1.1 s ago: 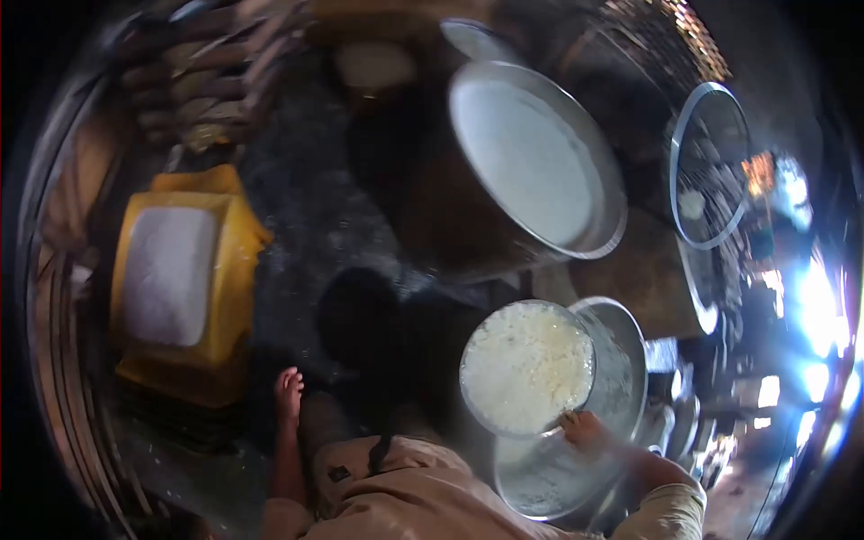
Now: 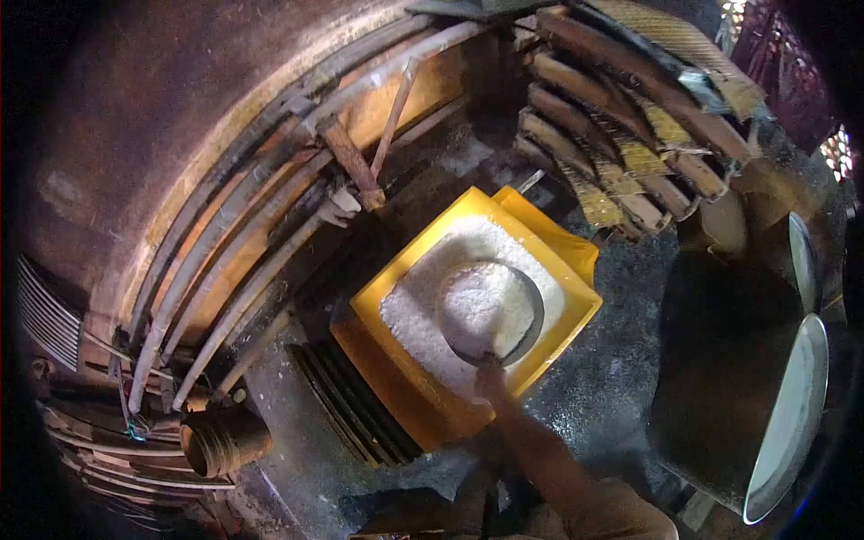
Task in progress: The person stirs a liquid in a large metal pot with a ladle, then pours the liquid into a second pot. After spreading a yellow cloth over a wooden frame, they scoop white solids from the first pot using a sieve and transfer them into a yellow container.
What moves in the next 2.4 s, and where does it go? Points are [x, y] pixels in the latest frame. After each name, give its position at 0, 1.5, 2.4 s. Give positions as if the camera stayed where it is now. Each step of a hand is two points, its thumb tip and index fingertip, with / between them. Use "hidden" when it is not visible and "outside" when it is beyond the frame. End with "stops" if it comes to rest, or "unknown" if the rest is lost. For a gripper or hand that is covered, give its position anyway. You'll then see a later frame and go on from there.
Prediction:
round metal sieve scoop: [490, 313] outside outside
left hand: [393, 523]/[402, 519] outside outside
right hand: [476, 363]/[480, 356] outside outside

